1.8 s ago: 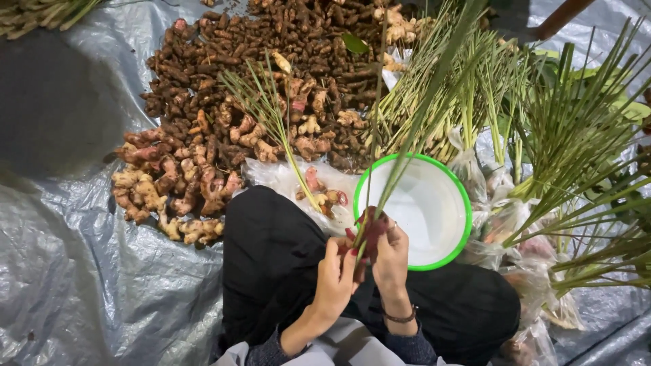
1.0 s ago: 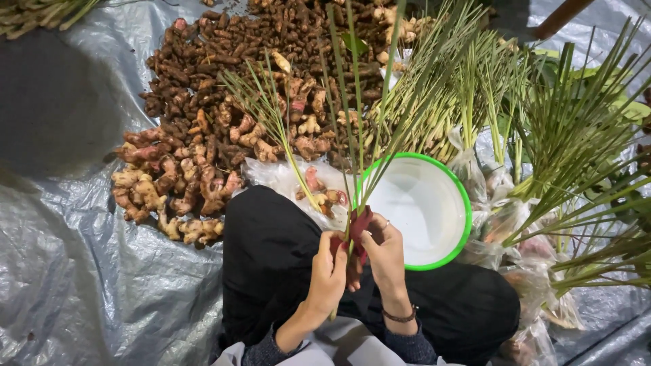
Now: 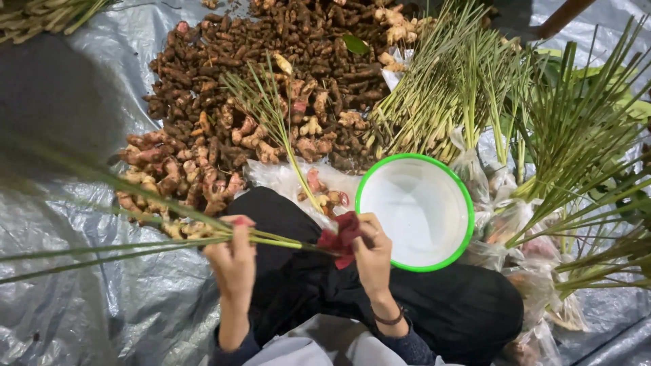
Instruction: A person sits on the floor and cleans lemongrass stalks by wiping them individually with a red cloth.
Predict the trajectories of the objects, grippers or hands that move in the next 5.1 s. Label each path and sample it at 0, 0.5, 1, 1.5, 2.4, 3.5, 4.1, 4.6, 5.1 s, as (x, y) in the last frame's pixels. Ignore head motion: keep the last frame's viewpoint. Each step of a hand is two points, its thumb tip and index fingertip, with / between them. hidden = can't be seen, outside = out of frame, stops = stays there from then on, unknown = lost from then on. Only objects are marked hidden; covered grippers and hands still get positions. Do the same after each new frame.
lemongrass stalk: (219, 238) (240, 232) (321, 237) (330, 246) (342, 243) (334, 254) stops
red cloth: (341, 239) (353, 231) (353, 232) (353, 238) (366, 235) (368, 229) (372, 243) stops
left hand: (245, 223)/(255, 227) (226, 234)/(233, 230) (322, 245)/(333, 236) (331, 248)/(328, 236) (344, 252)/(346, 238) (331, 262)/(334, 259) (333, 261)/(333, 253) (339, 264)/(340, 254) (337, 262)/(339, 252)
right hand: (348, 232)/(342, 231) (368, 218)/(353, 207) (367, 221)/(359, 209) (358, 233)/(356, 220) (369, 234)/(377, 212) (370, 241)/(424, 193) (390, 231)/(423, 210) (363, 243)/(419, 195) (399, 226)/(421, 206)

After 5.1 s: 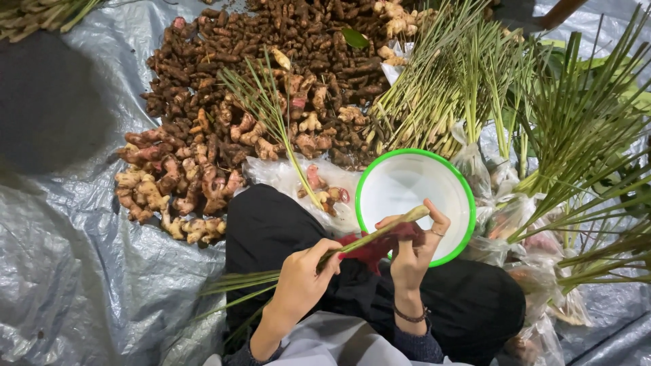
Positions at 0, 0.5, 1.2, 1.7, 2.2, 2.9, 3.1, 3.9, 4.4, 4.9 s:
right hand: (402, 225)/(425, 204) (376, 241)/(418, 199) (368, 243)/(414, 195) (402, 230)/(421, 215) (402, 234)/(419, 221) (406, 229)/(420, 219) (408, 231)/(420, 217) (405, 231)/(418, 215) (399, 240)/(417, 210) (389, 240)/(412, 208)

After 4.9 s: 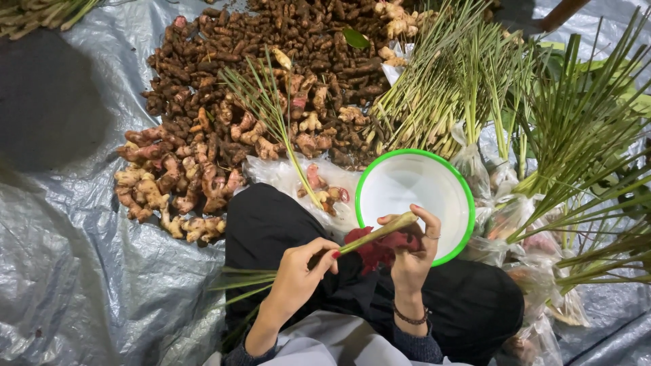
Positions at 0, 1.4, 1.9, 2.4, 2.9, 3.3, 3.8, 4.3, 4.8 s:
lemongrass stalk: (340, 252) (340, 246) (325, 238) (318, 235) (330, 229) (343, 239) (344, 248) stops
red cloth: (378, 247) (373, 240) (359, 242) (344, 249) (359, 232) (343, 220) (357, 241) (363, 247) (356, 241)
left hand: (334, 257)/(341, 254) (344, 252)/(342, 245) (337, 243)/(329, 231) (329, 242)/(326, 236) (331, 240)/(333, 228) (340, 254)/(338, 246) (345, 256)/(347, 248) (345, 262)/(348, 251) (345, 262)/(345, 251)
right hand: (389, 240)/(412, 208) (381, 235)/(420, 205) (356, 242)/(369, 241) (348, 253)/(340, 231) (369, 232)/(379, 222) (359, 233)/(365, 224) (374, 234)/(415, 193) (388, 229)/(411, 208) (371, 236)/(371, 225)

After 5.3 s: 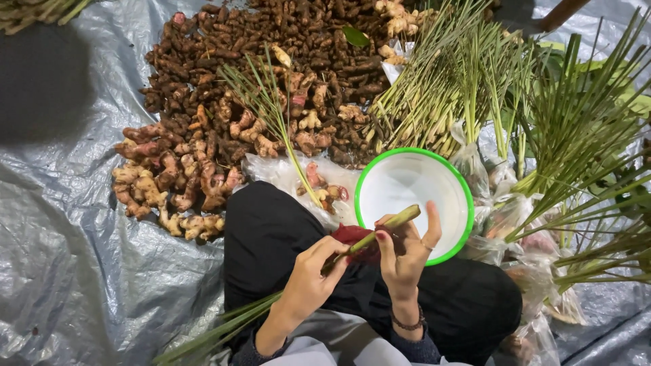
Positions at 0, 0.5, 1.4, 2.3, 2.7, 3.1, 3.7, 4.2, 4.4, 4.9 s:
red cloth: (362, 244) (371, 254) (375, 255) (374, 253) (367, 248) (373, 250) (376, 251) (372, 249) stops
right hand: (379, 234)/(423, 206) (406, 231)/(417, 215) (419, 225)/(414, 217) (410, 224)/(408, 204) (387, 227)/(400, 213) (408, 223)/(401, 215) (418, 221)/(401, 220) (403, 221)/(398, 218) (419, 220)/(403, 218) (398, 223)/(400, 218)

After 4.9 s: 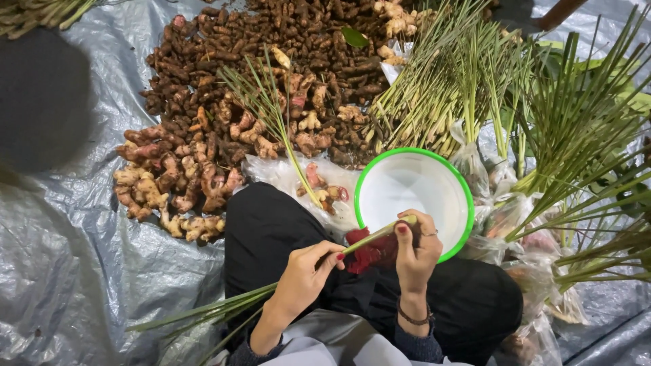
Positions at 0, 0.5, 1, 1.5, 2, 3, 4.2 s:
red cloth: (371, 250) (367, 247) (370, 247) (364, 242) (370, 242) (353, 243) (369, 247)
right hand: (399, 223)/(400, 218) (374, 235)/(399, 202) (406, 220)/(400, 218) (354, 249)/(395, 200) (390, 220)/(395, 213) (349, 246)/(415, 193) (397, 225)/(408, 213)

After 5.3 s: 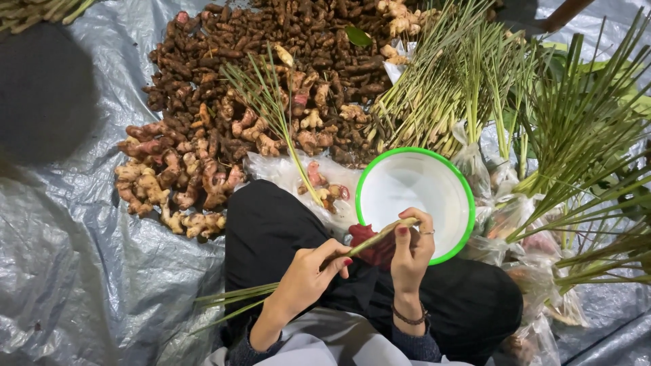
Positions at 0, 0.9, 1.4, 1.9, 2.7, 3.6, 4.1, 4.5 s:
lemongrass stalk: (347, 254) (349, 252) (345, 251) (346, 254) (346, 251) (344, 250) (339, 250) (330, 249)
red cloth: (371, 245) (362, 238) (368, 243) (372, 244) (370, 242) (375, 243) (339, 220) (332, 229)
left hand: (346, 262)/(351, 256) (346, 258)/(349, 257) (340, 256)/(350, 255) (340, 257)/(351, 258) (341, 256)/(352, 253) (338, 252)/(349, 258) (335, 247)/(344, 261) (325, 241)/(341, 251)
right hand: (399, 224)/(402, 216) (389, 220)/(397, 205) (377, 230)/(396, 201) (400, 224)/(397, 210) (395, 223)/(397, 212) (404, 222)/(410, 214) (354, 241)/(361, 235) (331, 252)/(333, 239)

